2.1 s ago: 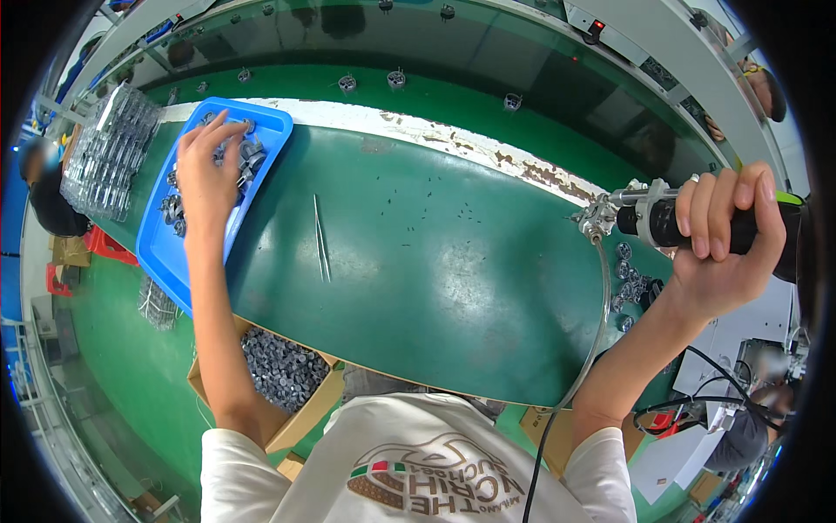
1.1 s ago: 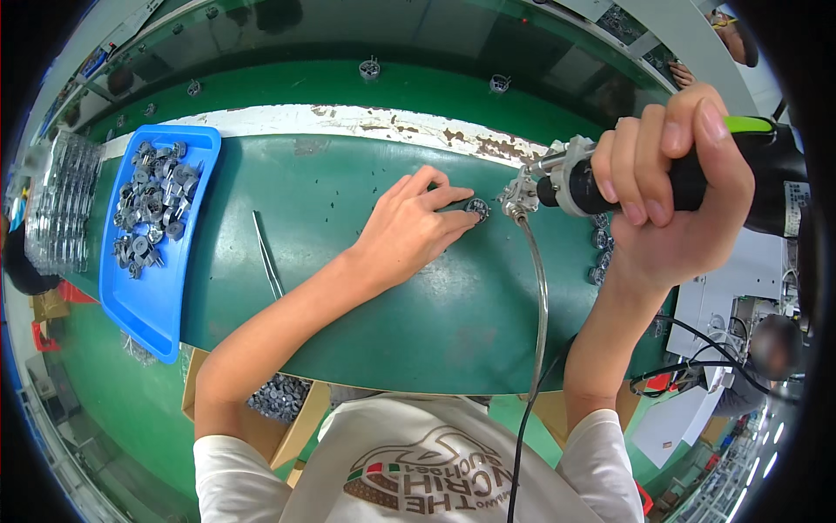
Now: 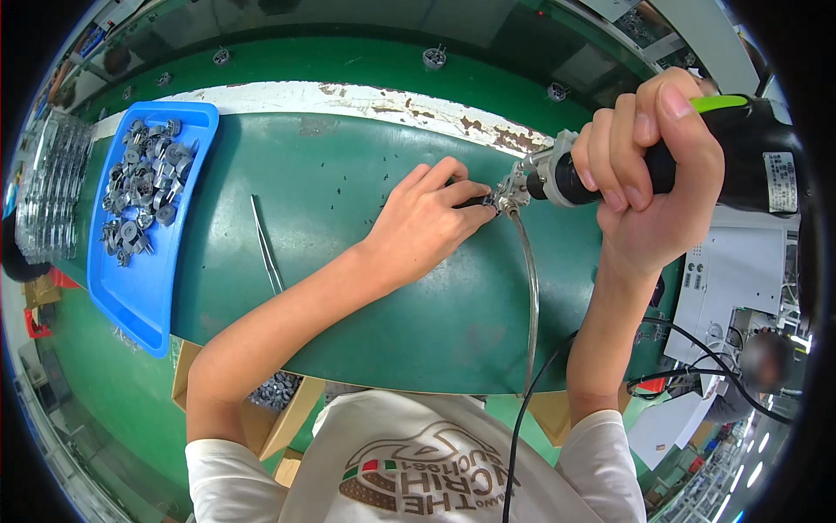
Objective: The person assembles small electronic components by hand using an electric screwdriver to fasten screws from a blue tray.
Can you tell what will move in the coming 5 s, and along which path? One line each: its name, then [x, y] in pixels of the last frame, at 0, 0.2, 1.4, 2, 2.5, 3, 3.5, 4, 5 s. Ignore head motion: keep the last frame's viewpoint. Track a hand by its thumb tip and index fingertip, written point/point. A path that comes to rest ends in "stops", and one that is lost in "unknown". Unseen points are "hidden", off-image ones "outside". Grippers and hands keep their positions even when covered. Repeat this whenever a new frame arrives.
black electric screwdriver: [627, 170] [628, 164] [638, 180] [631, 172] [671, 204] [705, 209] [699, 204] [679, 189] [635, 171]
small round gray component: [490, 199] [492, 198] [484, 189] [483, 188] [488, 190] [156, 137] hidden hidden hidden
small round gray component: [221, 56] [221, 56] [221, 56] [221, 56] [221, 56] [221, 56] [357, 44] [496, 200] [495, 198]
left hand: [473, 222]/[484, 209] [471, 223]/[484, 210] [472, 206]/[474, 199] [473, 206]/[473, 199] [476, 205]/[476, 198] [170, 146]/[169, 131] [360, 59]/[358, 51] [472, 218]/[485, 206] [476, 220]/[485, 207]
right hand: [698, 103]/[664, 143] [665, 77]/[648, 131] [689, 108]/[659, 141] [674, 88]/[648, 132] [749, 150]/[723, 186] [790, 175]/[757, 182] [777, 158]/[741, 171] [752, 134]/[720, 158] [705, 101]/[672, 134]

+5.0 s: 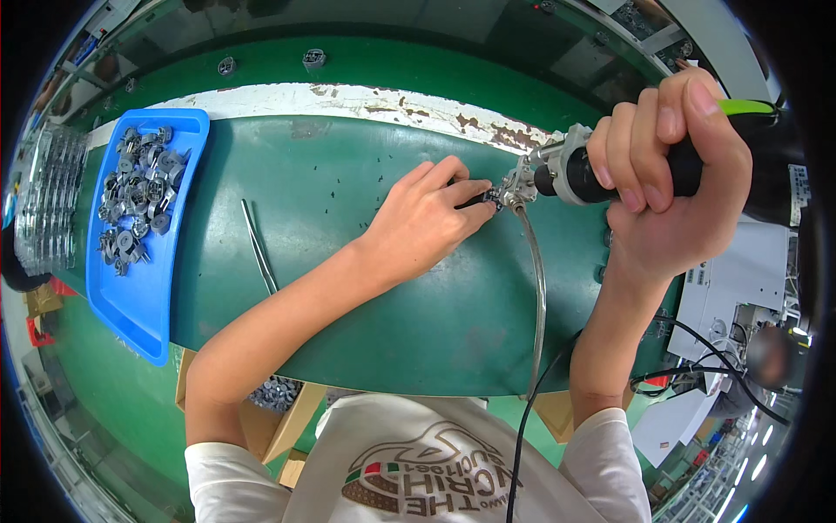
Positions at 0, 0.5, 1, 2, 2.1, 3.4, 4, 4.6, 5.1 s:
black electric screwdriver: [637, 170] [631, 168] [627, 164] [696, 195] [690, 192] [622, 163] [685, 196] [716, 207] [720, 200]
small round gray component: [491, 197] [491, 195] [491, 196] [488, 186] [485, 184] [478, 183] [479, 183] [133, 187] hidden
small round gray component: [227, 65] [227, 65] [227, 65] [227, 65] [227, 65] [227, 65] [227, 65] [227, 65] [469, 74]
left hand: [473, 220]/[482, 206] [471, 220]/[480, 207] [471, 220]/[480, 207] [472, 207]/[478, 195] [470, 204]/[477, 193] [471, 201]/[472, 191] [467, 198]/[472, 188] [181, 151]/[177, 133] [448, 86]/[446, 80]
right hand: [710, 95]/[676, 130] [703, 91]/[669, 127] [695, 83]/[660, 119] [785, 155]/[765, 174] [778, 151]/[758, 169] [695, 86]/[667, 123] [790, 169]/[763, 193] unknown

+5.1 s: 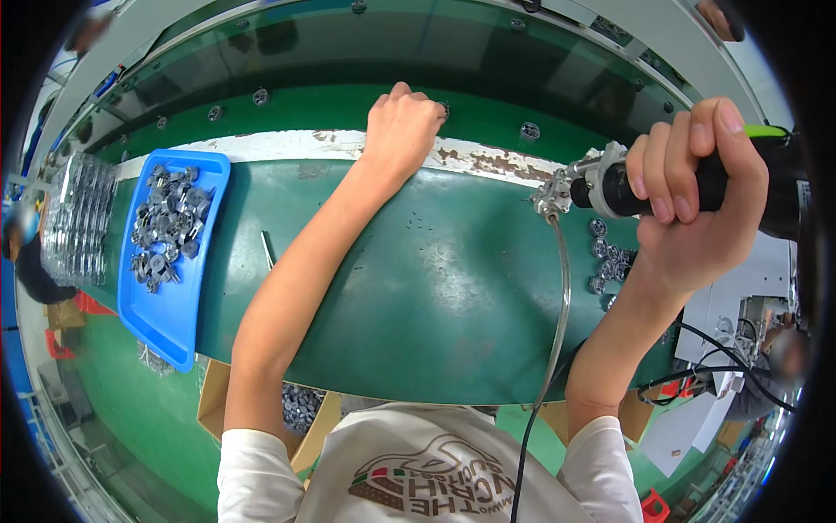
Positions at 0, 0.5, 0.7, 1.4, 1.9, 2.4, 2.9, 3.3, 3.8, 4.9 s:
black electric screwdriver: [660, 186] [619, 183] [580, 180] [549, 177] [547, 173] [627, 196] [561, 179] [558, 174] [554, 172] [659, 208]
small round gray component: [441, 112] [471, 225] [473, 225] [473, 226] [476, 224] [472, 219] [467, 211] [467, 210] [468, 210] [363, 165]
left hand: [436, 122]/[434, 116] [448, 240]/[461, 230] [446, 244]/[464, 231] [447, 247]/[465, 231] [449, 247]/[468, 234] [453, 238]/[463, 226] [453, 227]/[457, 217] [454, 228]/[457, 216] [455, 228]/[458, 216] [356, 200]/[357, 187]
right hand: [731, 109]/[701, 140] [674, 80]/[647, 120] [645, 91]/[614, 138] [616, 94]/[586, 142] [595, 73]/[588, 143] [727, 131]/[698, 152] [624, 93]/[593, 135] [626, 90]/[596, 129] [599, 75]/[578, 121] [757, 167]/[738, 183]

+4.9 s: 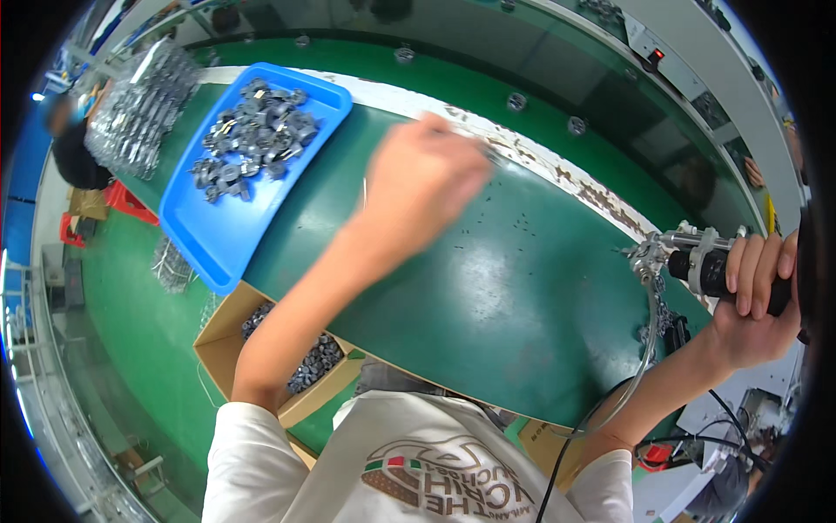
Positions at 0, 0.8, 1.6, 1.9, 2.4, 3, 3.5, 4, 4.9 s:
black electric screwdriver: [729, 275] [731, 261] [690, 229] [679, 224] [672, 215] [721, 253] [688, 231] [670, 217] [728, 264]
small round gray component: [516, 102] [547, 114] [569, 240] [568, 239] [568, 237] [565, 229] [561, 221] [559, 220] [429, 137]
left hand: [472, 181]/[479, 170] [536, 122]/[537, 113] [546, 255]/[558, 246] [547, 255]/[557, 246] [544, 255]/[560, 246] [549, 246]/[557, 235] [546, 237]/[556, 225] [546, 236]/[554, 226] [411, 150]/[416, 136]
right hand: [798, 266]/[784, 273] [794, 228]/[770, 245] [740, 173]/[714, 195] [737, 179]/[710, 202] [719, 160]/[698, 194] [795, 232]/[779, 248] [744, 187]/[722, 206] [722, 167]/[701, 197] [803, 256]/[784, 264]

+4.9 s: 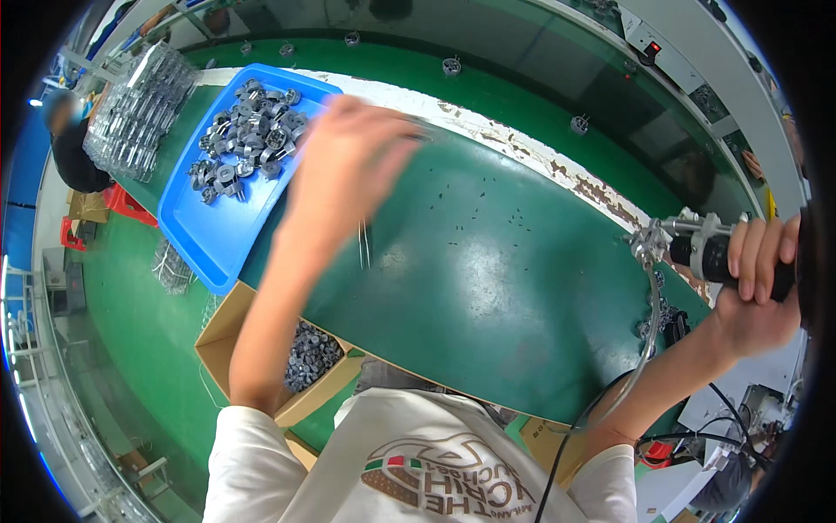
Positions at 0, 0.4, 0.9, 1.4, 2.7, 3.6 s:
black electric screwdriver: [729, 259] [737, 260] [732, 252] [699, 233] [673, 218] [665, 210]
small round gray component: [452, 65] [452, 65] [497, 82] [565, 237] hidden [564, 234]
left hand: [404, 146]/[409, 133] [374, 108]/[374, 91] [490, 90]/[490, 83] [530, 248]/[557, 239] unknown

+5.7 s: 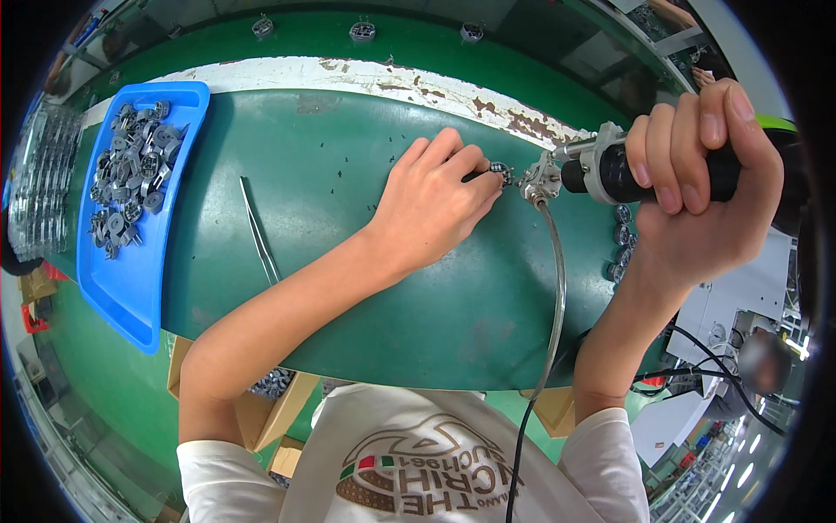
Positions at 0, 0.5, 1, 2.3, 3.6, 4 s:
black electric screwdriver: [666, 171] [666, 173] [663, 170] [662, 167] [746, 233] [752, 227]
small round gray component: [263, 27] [263, 27] [263, 27] [263, 27] [263, 27] [467, 40]
left hand: [489, 191]/[488, 185] [484, 194]/[492, 181] [485, 194]/[492, 181] [486, 192]/[493, 180] [228, 102]/[232, 81] [455, 56]/[446, 49]

